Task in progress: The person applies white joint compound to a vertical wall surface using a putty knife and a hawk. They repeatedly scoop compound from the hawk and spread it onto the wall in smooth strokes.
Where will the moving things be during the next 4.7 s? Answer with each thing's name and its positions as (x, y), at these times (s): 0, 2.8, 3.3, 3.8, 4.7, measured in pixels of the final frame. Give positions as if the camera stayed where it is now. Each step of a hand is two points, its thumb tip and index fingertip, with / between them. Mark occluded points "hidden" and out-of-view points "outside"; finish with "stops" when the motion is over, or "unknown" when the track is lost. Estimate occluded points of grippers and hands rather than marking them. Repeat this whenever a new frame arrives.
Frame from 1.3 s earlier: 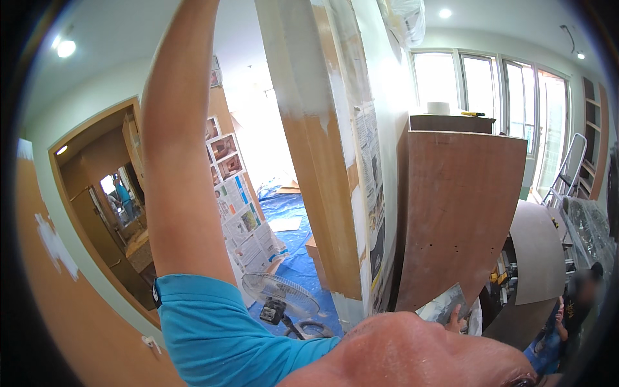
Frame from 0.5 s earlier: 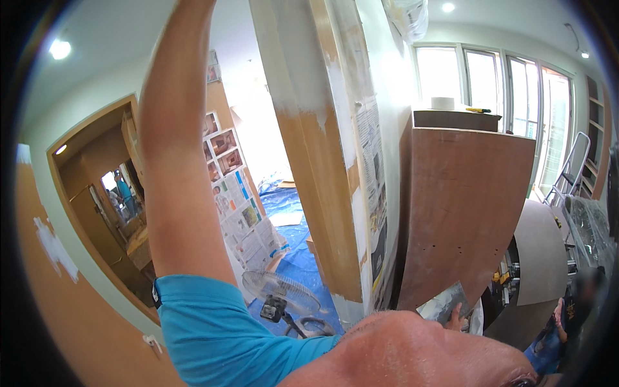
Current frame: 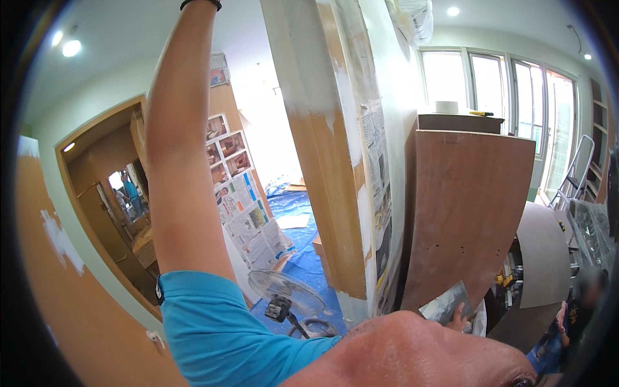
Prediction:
wide metal putty blade (hawk): (447, 305) (422, 298) (401, 309) (313, 355) (331, 369)
smaller metal putty blade: hidden hidden (171, 48) outside outside
left hand: outside outside (149, 54)/(180, 8) outside/(316, 386) outside
right hand: (461, 304)/(463, 301) (440, 289)/(433, 290) (418, 297)/(405, 296) (322, 342)/(304, 344) (334, 365)/(327, 359)

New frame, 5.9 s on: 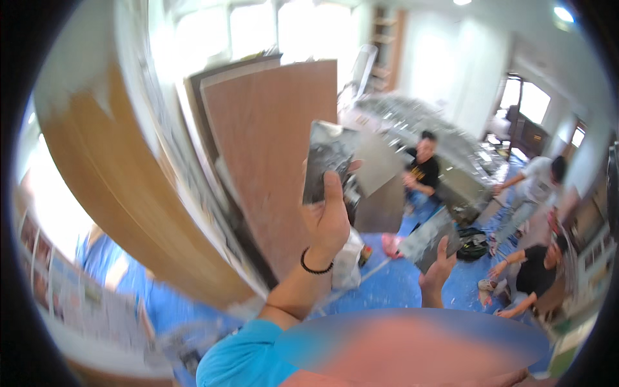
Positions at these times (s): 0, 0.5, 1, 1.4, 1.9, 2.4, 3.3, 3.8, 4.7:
wide metal putty blade (hawk): (429, 241) (484, 286) (487, 343) outside outside outside outside outside hidden
right hand: (446, 237)/(445, 228) (504, 292)/(505, 280) (499, 358)/(507, 348) outside outside outside outside stops

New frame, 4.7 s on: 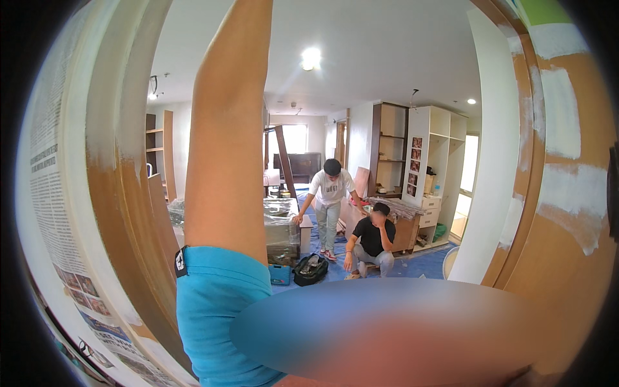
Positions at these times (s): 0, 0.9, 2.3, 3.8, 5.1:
wide metal putty blade (hawk): hidden (417, 277) (412, 303) (413, 328) (436, 344)
smaller metal putty blade: hidden hidden hidden (403, 297) (399, 370)
left hand: outside outside outside (390, 305)/(398, 293) (400, 359)/(406, 354)
right hand: (425, 299)/(421, 295) (423, 297)/(418, 294) (423, 303)/(420, 305) (425, 325)/(416, 322) (443, 349)/(450, 349)

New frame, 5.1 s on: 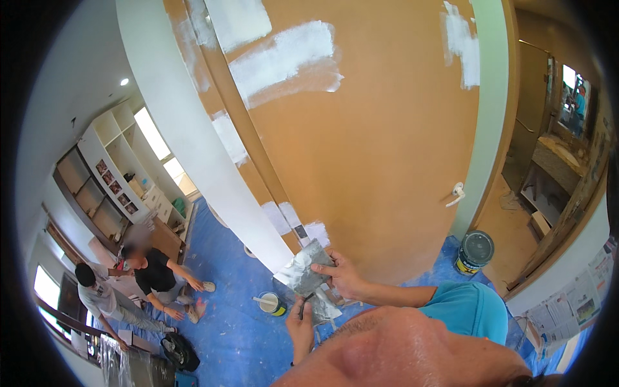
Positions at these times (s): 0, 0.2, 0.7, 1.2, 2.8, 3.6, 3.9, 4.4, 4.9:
wide metal putty blade (hawk): (305, 270) (297, 275) (254, 305) (257, 299) (195, 265) (190, 260) (191, 270) (219, 322) (223, 340)
smaller metal putty blade: (320, 306) (320, 300) (283, 318) (292, 310) (182, 273) (181, 257) (176, 264) (200, 305) (189, 327)
left hand: (309, 305)/(303, 297) (306, 295)/(308, 294) (270, 322)/(270, 318) (276, 316)/(278, 315) (175, 271)/(179, 270) (180, 262)/(180, 257) (173, 264)/(179, 260) (195, 297)/(203, 297) (188, 332)/(185, 331)
right hand: (314, 265)/(316, 256) (305, 271)/(305, 261) outside (330, 138)/(296, 126) (193, 270)/(193, 264) (190, 256)/(194, 255) (189, 271)/(199, 271) (214, 325)/(227, 322) (226, 345)/(231, 337)

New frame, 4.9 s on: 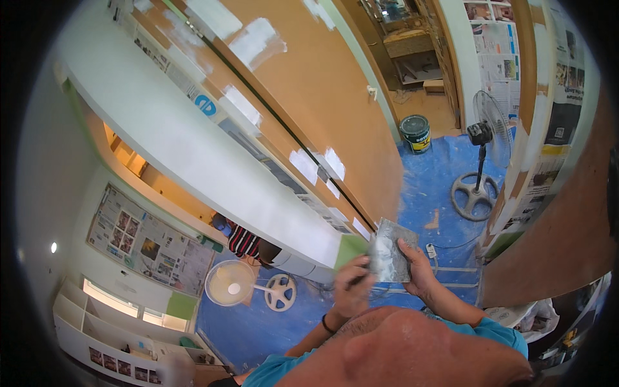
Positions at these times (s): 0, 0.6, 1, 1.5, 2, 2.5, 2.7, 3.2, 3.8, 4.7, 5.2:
wide metal putty blade (hawk): (394, 252) (417, 234) (403, 242) (411, 220) (410, 236) (449, 188) (451, 181) (450, 171) (436, 161) (428, 155) (422, 153)
smaller metal putty blade: (368, 266) (361, 252) (365, 273) (351, 257) (339, 230) hidden hidden hidden hidden hidden hidden
left hand: (372, 282)/(372, 274) (356, 266)/(362, 251) (363, 260)/(374, 254) (337, 258)/(337, 249) (323, 230)/(324, 219) (156, 18)/(153, 14) (151, 3)/(151, 1) outside outside outside outside
right hand: (402, 240)/(393, 241) (425, 223)/(415, 222) (403, 234)/(391, 235) (427, 216)/(423, 207) (413, 232)/(409, 220) (454, 184)/(452, 180) (456, 175)/(457, 172) (457, 167)/(458, 168) (444, 155)/(441, 159) (435, 148)/(432, 151) (429, 145)/(428, 149)

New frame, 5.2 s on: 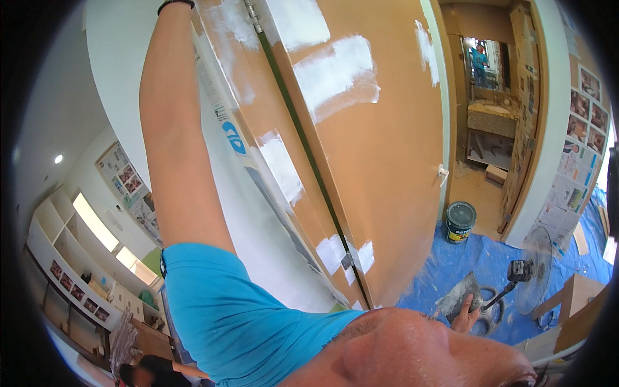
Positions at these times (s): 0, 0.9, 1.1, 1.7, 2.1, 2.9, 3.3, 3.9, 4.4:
right hand: (470, 296)/(466, 293) (471, 292)/(466, 290) (467, 291)/(462, 289) (469, 294)/(462, 292) (469, 286)/(464, 284) (468, 292)/(464, 290) (467, 295)/(462, 293) (477, 309)/(474, 305) (483, 316)/(479, 313)

